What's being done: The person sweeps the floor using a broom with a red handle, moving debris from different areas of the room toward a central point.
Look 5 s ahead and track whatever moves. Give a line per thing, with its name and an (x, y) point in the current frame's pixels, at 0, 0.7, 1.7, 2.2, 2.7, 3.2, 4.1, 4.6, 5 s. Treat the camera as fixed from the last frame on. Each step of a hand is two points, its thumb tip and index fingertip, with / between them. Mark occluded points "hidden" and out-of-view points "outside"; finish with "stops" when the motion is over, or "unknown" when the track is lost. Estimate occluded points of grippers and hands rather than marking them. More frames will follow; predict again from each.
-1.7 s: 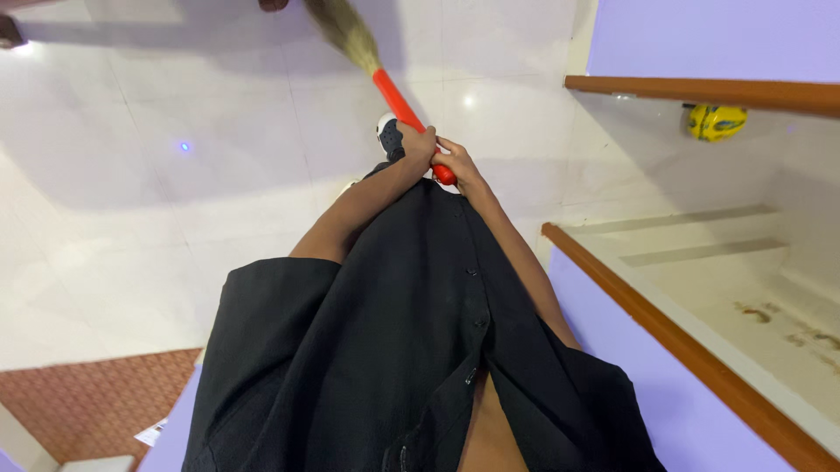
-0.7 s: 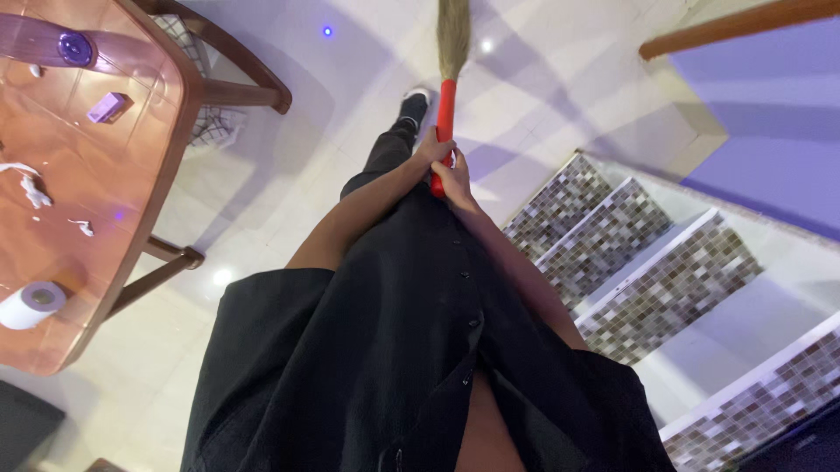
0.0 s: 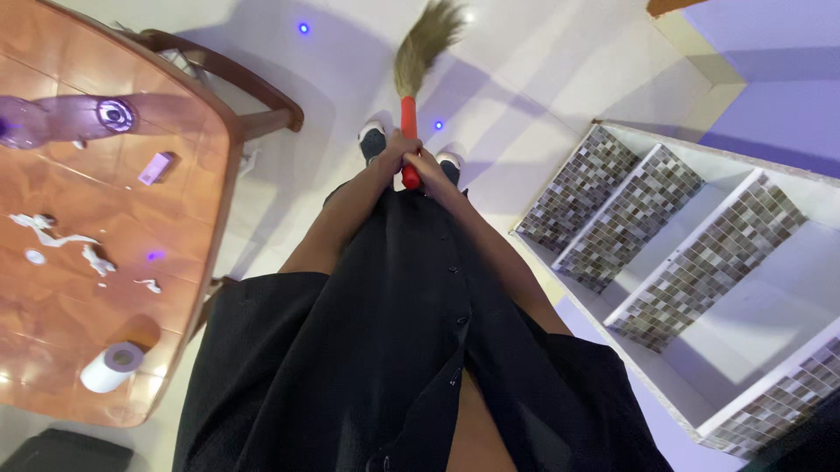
grass broom with red handle: (408, 102) (433, 46) outside outside outside (449, 37) (563, 69) (608, 4) (713, 8)
left hand: (423, 141)/(412, 135) (436, 112)/(423, 91) (510, 5)/outside outside (533, 21)/(507, 15) (491, 72)/(473, 78) (581, 116)/(556, 106) (622, 73)/(591, 62) (687, 73)/(666, 55)
right hand: (404, 154)/(401, 150) (414, 127)/(426, 109) (506, 19)/(509, 5) outside (528, 33)/(520, 26) (480, 79)/(474, 88) (562, 130)/(555, 123) (631, 95)/(622, 76) (667, 83)/(666, 73)

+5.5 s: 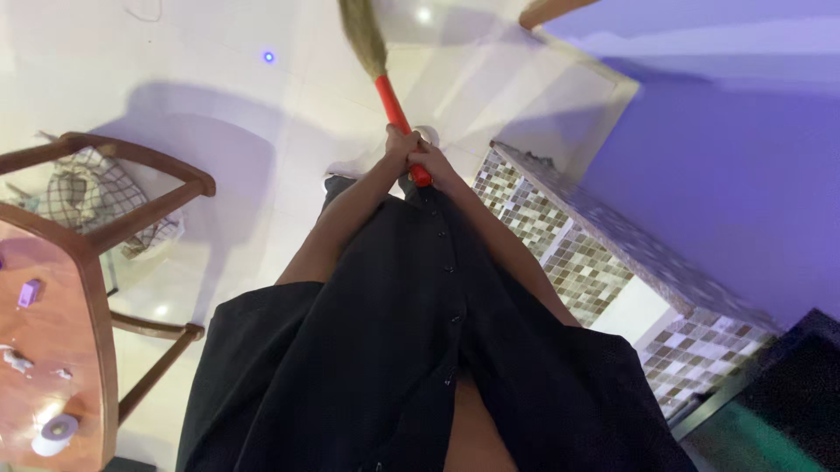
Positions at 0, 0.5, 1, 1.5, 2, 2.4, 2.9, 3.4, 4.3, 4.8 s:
grass broom with red handle: (382, 83) (390, 61) (301, 35) outside (205, 11) outside outside outside outside outside
left hand: (420, 132)/(400, 125) (418, 125)/(396, 113) (349, 85)/(330, 80) (304, 51)/(288, 44) (264, 51)/(257, 53) (193, 15)/(182, 26) outside outside outside outside
right hand: (409, 159)/(404, 141) (406, 151)/(407, 128) (333, 112)/(334, 94) (272, 72)/(286, 49) (230, 59)/(232, 67) (151, 35)/(148, 27) outside outside outside outside

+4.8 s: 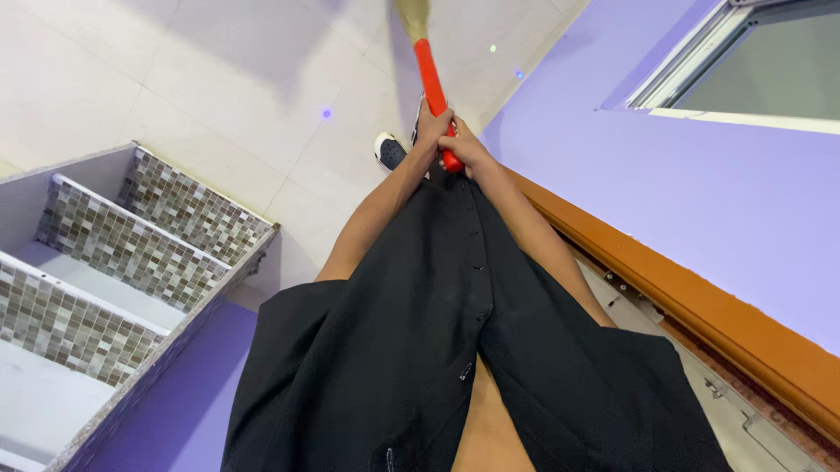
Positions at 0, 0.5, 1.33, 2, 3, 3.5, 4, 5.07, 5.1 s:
grass broom with red handle: (423, 49) (352, 100) outside outside outside outside outside outside outside
left hand: (450, 113)/(442, 105) (403, 106)/(379, 117) (494, 13)/(486, 8) (463, 10)/(445, 16) outside outside outside outside outside
right hand: (439, 142)/(443, 116) (410, 133)/(402, 128) (480, 23)/(480, 11) (463, 31)/(455, 29) outside outside outside outside outside

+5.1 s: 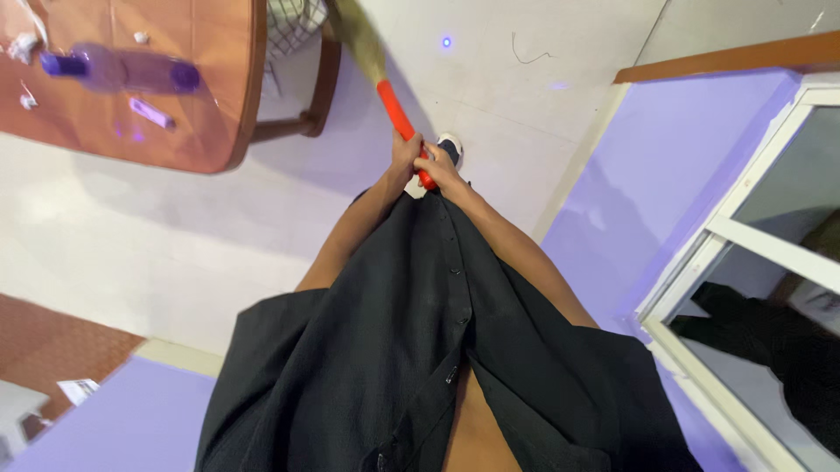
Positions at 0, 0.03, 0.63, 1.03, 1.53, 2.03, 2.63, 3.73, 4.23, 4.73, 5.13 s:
grass broom with red handle: (385, 88) (384, 92) (449, 54) (369, 10) (383, 33) (405, 54) (386, 129) (385, 104) (458, 96) (417, 127) (453, 103)
left hand: (421, 134)/(409, 125) (419, 135)/(409, 127) (453, 116)/(447, 108) (396, 85)/(378, 67) (392, 93)/(383, 77) (401, 124)/(397, 112) (383, 167)/(381, 164) (368, 156)/(377, 130) (398, 139)/(416, 109) (394, 160)/(404, 147) (410, 149)/(415, 133)
right hand: (417, 167)/(421, 146) (417, 168)/(421, 148) (432, 139)/(438, 120) (378, 108)/(390, 86) (366, 104)/(382, 95) (370, 138)/(393, 124) (347, 181)/(361, 175) (345, 140)/(341, 137) (365, 133)/(389, 136) (366, 138)/(368, 134) (388, 150)/(404, 147)

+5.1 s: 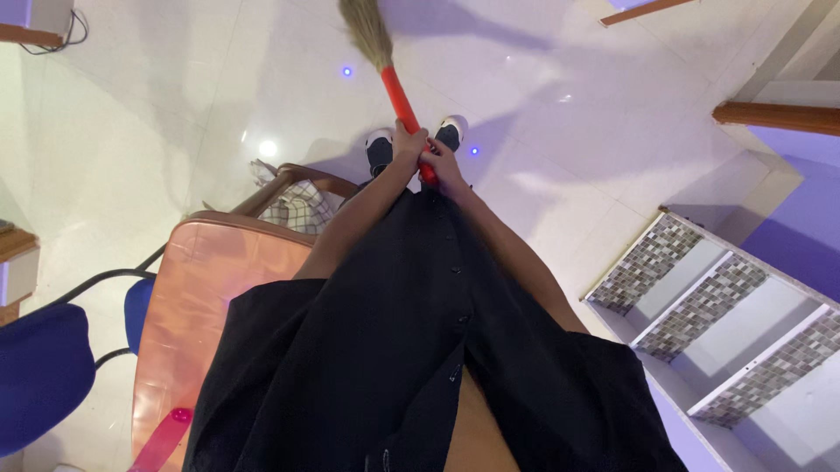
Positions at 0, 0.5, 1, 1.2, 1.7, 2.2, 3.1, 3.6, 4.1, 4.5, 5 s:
grass broom with red handle: (388, 75) (508, 53) (421, 49) (430, 17) (486, 8) outside outside outside outside outside (402, 67)
left hand: (426, 132)/(412, 124) (505, 102)/(492, 95) (465, 95)/(444, 93) (471, 87)/(443, 78) (502, 63)/(488, 56) (439, 7)/(410, 2) outside outside outside outside (449, 23)/(436, 48)
right hand: (421, 155)/(423, 138) (480, 120)/(483, 108) (464, 115)/(459, 99) (468, 112)/(471, 85) (481, 79)/(486, 65) (440, 28)/(434, 15) outside outside outside outside (483, 15)/(465, 21)

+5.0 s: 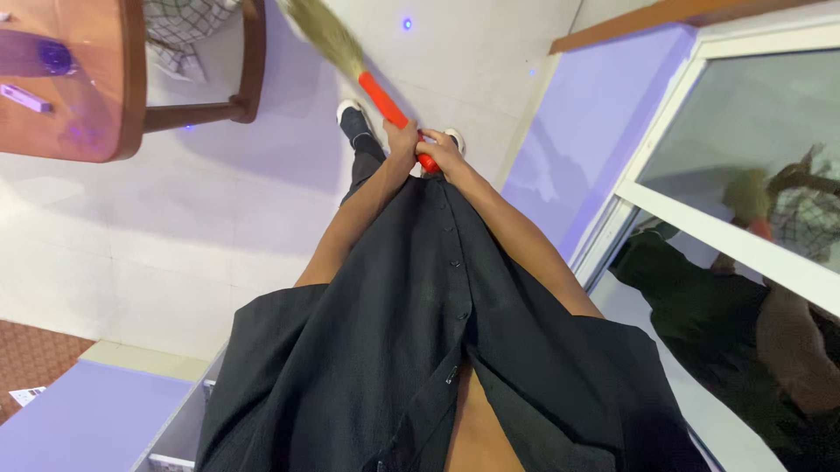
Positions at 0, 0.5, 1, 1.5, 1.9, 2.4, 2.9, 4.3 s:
grass broom with red handle: (366, 81) (393, 48) outside (312, 6) outside outside outside outside
left hand: (415, 119)/(396, 112) (409, 99)/(401, 91) (358, 61)/(351, 47) (344, 42)/(339, 42) (407, 21)/(409, 15) outside (472, 22)/(466, 24) outside
right hand: (418, 148)/(416, 134) (388, 126)/(399, 116) (337, 91)/(353, 70) (334, 74)/(342, 67) (373, 33)/(390, 18) (370, 16)/(372, 12) (452, 27)/(454, 31) outside

